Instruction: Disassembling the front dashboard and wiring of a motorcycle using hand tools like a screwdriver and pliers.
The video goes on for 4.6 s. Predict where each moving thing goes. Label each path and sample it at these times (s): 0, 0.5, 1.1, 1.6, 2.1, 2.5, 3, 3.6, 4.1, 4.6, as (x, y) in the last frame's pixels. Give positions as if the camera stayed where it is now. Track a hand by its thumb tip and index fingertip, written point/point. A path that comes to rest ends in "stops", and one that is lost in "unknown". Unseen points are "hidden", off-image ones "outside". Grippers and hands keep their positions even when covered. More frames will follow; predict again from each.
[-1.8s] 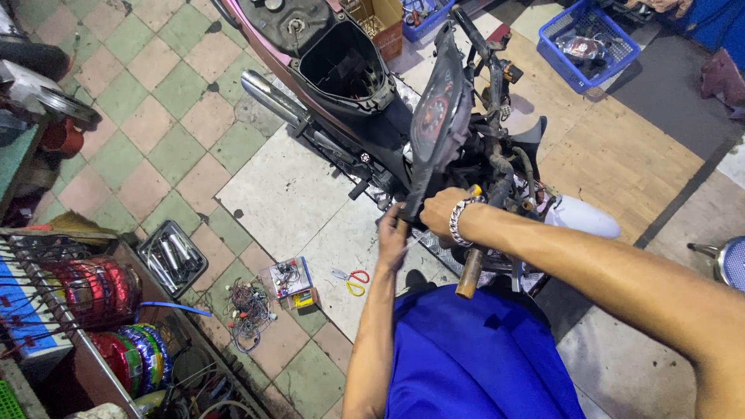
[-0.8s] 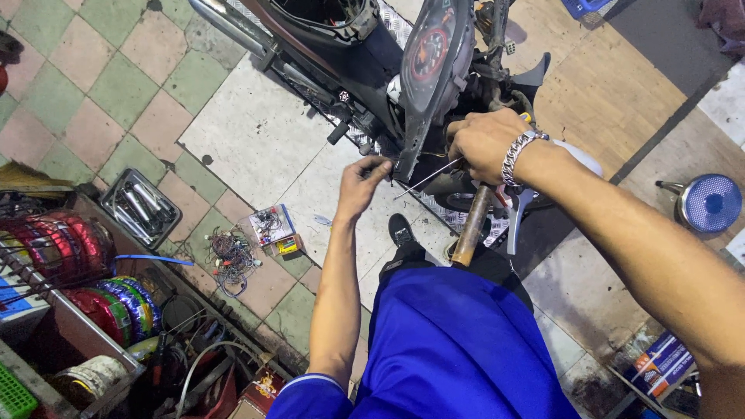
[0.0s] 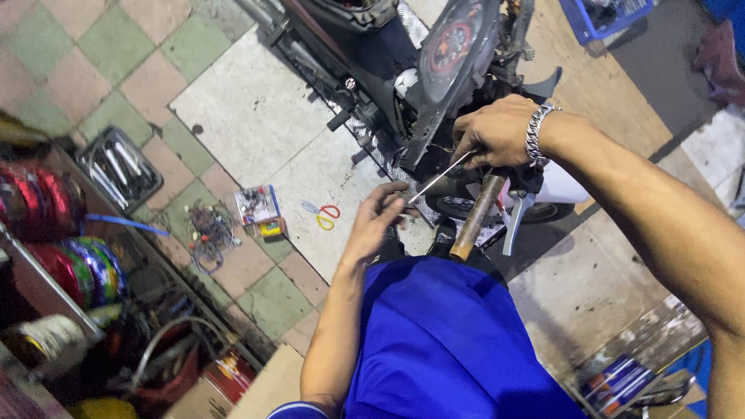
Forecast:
yellow-handled screwdriver: (466, 157) (455, 162) (455, 162) (452, 164) (506, 113) (533, 139) (596, 186) (468, 273) (428, 215) (403, 209)
black motorcycle dashboard with speedometer: (454, 49) (454, 49) (454, 49) (454, 49) (455, 44) (451, 43) (431, 48) (420, 67) (406, 81) (384, 117)
left hand: (404, 200)/(408, 185) (433, 189)/(429, 183) (444, 177)/(432, 175) (449, 174)/(436, 169) (413, 156)/(402, 140) (407, 151)/(395, 142) (375, 149)/(371, 134) (379, 151)/(372, 132) (372, 156)/(365, 133) (371, 161)/(364, 138)
right hand: (467, 169)/(455, 169) (460, 175)/(452, 166) (463, 173)/(456, 163) (466, 173)/(457, 163) (530, 116)/(512, 112) (565, 157)/(537, 143) (600, 202)/(602, 174) (464, 268)/(459, 267) (431, 226)/(426, 223) (410, 218)/(397, 221)

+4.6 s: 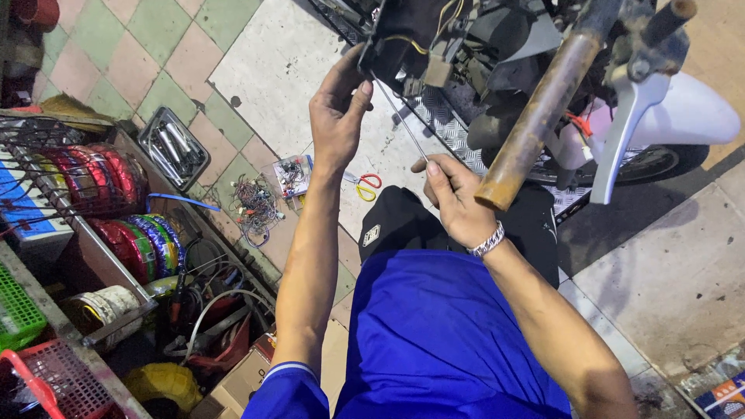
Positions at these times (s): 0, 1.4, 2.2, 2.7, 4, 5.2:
yellow-handled screwdriver: (421, 152) (396, 153) (398, 153) (395, 156) (394, 158) (417, 39)
black motorcycle dashboard with speedometer: (402, 29) (401, 28) (404, 26) outside outside outside
left hand: (371, 83)/(359, 48) (379, 82)/(364, 36) (380, 83)/(366, 36) (379, 83)/(368, 33) (381, 86)/(369, 38) (370, 68)/(368, 31)
right hand: (431, 165)/(415, 173) (402, 164)/(398, 188) (404, 165)/(402, 189) (401, 166)/(399, 189) (400, 170)/(397, 193) (389, 51)/(394, 56)

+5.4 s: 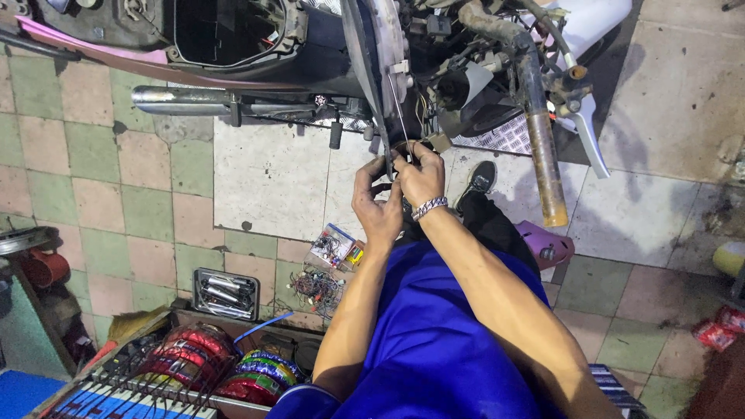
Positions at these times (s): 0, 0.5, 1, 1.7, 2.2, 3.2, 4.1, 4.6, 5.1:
yellow-handled screwdriver: (404, 133) (445, 144) (452, 218) (447, 216) (416, 190) (616, 297) outside outside outside
black motorcycle dashboard with speedometer: (378, 47) (385, 59) (396, 110) (392, 93) (385, 32) (438, 25) (419, 45) outside outside
left hand: (399, 177)/(382, 160) (413, 176)/(388, 160) (418, 185)/(385, 156) (416, 174)/(390, 154) (344, 79)/(354, 77) outside outside unknown
right hand: (391, 154)/(394, 147) (432, 159)/(428, 156) (467, 228)/(450, 226) (462, 230)/(452, 246) (383, 183)/(412, 168) (601, 240)/(592, 242) outside outside outside

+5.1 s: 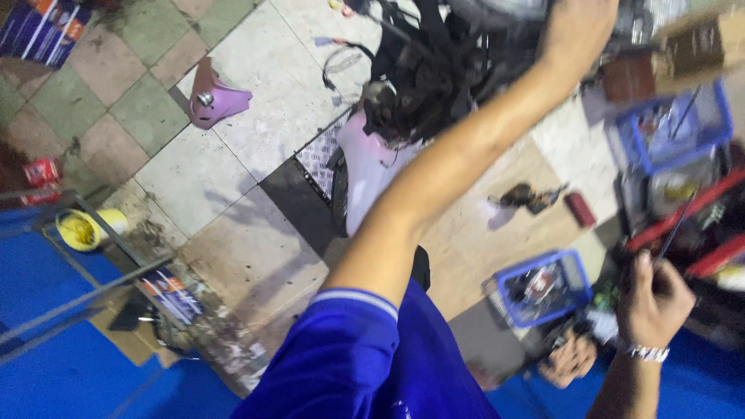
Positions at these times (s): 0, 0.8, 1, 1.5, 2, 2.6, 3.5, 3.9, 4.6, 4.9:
yellow-handled screwdriver: (663, 250) (646, 110) (640, 70) outside (683, 27) (665, 100) (616, 61) (588, 65) (580, 70) (581, 69)
black motorcycle dashboard with speedometer: (623, 17) outside outside outside outside (562, 4) outside outside stops
left hand: (597, 7)/outside (704, 21)/outside outside (724, 13)/(616, 79) (721, 8)/(693, 22) (689, 90)/(669, 89) (639, 45)/(621, 50) (612, 49)/(593, 76) (596, 45)/(570, 77) (597, 46)/(570, 75)
right hand: (644, 252)/(638, 287) outside outside (629, 8)/outside outside/(672, 21) outside (651, 4)/(582, 8) outside outside outside

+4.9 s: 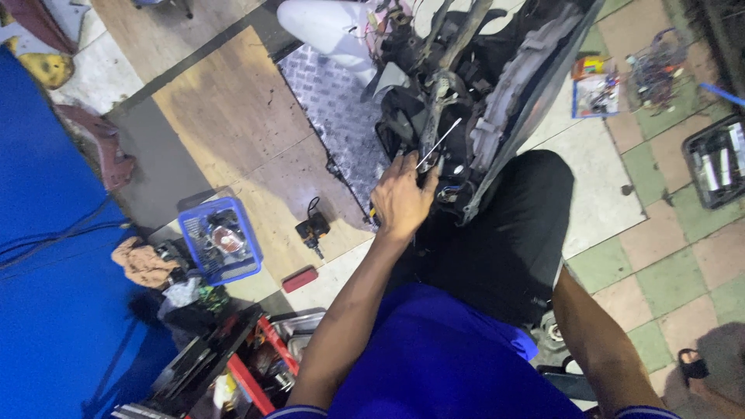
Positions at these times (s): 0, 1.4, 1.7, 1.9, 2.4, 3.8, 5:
yellow-handled screwdriver: (420, 163) (415, 203) (492, 133) (553, 86) outside outside (685, 10)
black motorcycle dashboard with speedometer: (526, 95) (534, 108) (546, 100) (546, 100) (546, 100) (536, 103) (525, 119)
left hand: (437, 171)/(417, 157) (455, 165)/(430, 157) (498, 138)/(494, 143) outside/(700, 3) outside outside (550, 6)/(543, 9)
right hand: (525, 241)/(548, 217) outside outside outside outside outside (650, 14)/(640, 2)

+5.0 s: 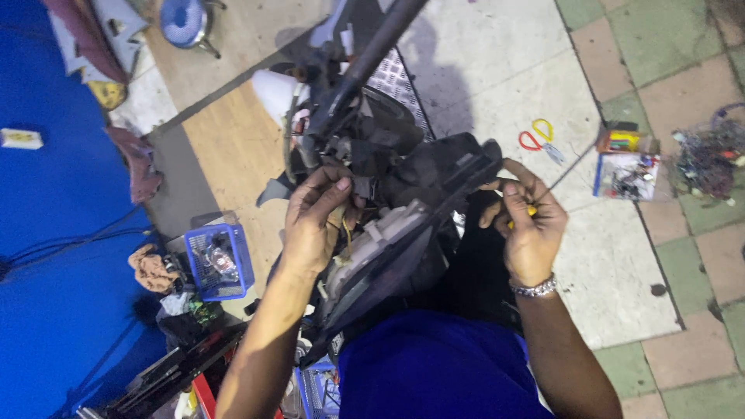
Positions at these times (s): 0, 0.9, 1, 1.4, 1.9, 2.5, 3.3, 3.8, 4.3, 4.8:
yellow-handled screwdriver: (549, 189) (537, 171) (537, 169) (539, 157) (510, 128) (497, 126) (565, 69) (573, 78) (577, 64) (580, 49)
black motorcycle dashboard with speedometer: (390, 258) (384, 273) (377, 277) (388, 243) (379, 275) (384, 277) (381, 280) (392, 301) (394, 314) (389, 313)
left hand: (346, 183)/(352, 178) (434, 144)/(438, 121) (456, 180)/(457, 153) (461, 208)/(459, 185) (472, 185)/(464, 155) (470, 149)/(469, 170) (466, 154)/(470, 157) (477, 177)/(468, 170) (483, 188)/(465, 187) (484, 190)/(467, 189)
right hand: (506, 186)/(504, 165) (498, 183)/(495, 162) (504, 186)/(499, 168) (510, 152)/(492, 174) (500, 151)/(499, 157) (498, 137)/(488, 142) (588, 52)/(564, 66) (621, 46)/(570, 62) (608, 68)/(603, 62) (590, 72)/(550, 87)

